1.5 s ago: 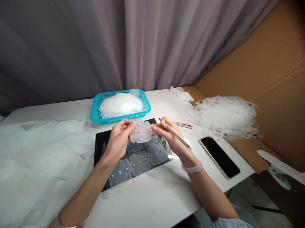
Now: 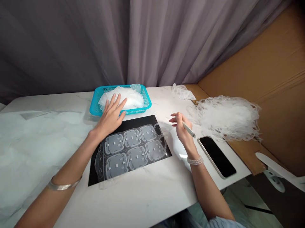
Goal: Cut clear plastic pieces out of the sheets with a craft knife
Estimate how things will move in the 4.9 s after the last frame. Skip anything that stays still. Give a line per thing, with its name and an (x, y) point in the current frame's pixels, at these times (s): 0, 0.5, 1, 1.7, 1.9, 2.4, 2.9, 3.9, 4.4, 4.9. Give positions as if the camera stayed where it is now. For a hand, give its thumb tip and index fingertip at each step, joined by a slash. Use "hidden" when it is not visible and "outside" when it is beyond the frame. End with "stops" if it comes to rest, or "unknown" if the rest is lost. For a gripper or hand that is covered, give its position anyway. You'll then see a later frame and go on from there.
craft knife: (187, 127) (164, 121) (160, 132) (147, 144) (146, 144) (142, 155) (141, 152) (172, 141) (165, 136) (158, 131)
clear plastic piece: (148, 133) (148, 133) (148, 133) (148, 133) (148, 133) (148, 133) (148, 133) (144, 138) (139, 132) (135, 132)
clear plastic sheet with molded shapes: (132, 151) (132, 151) (127, 150) (127, 150) (128, 151) (128, 152) (127, 153) (124, 152) (126, 152) (128, 151)
left hand: (125, 111)/(127, 99) (125, 132)/(124, 133) (130, 143)/(135, 135) (130, 146)/(137, 140) (130, 146)/(136, 140) (131, 144)/(136, 138) (130, 145)/(136, 136) (140, 133)/(143, 134) (132, 130)/(133, 132) (126, 125)/(128, 126)
right hand: (177, 112)/(171, 117) (162, 117)/(159, 118) (148, 124)/(147, 123) (136, 137)/(134, 136) (135, 136)/(133, 135) (136, 142)/(133, 140) (134, 137)/(129, 133) (154, 126)/(147, 133) unknown

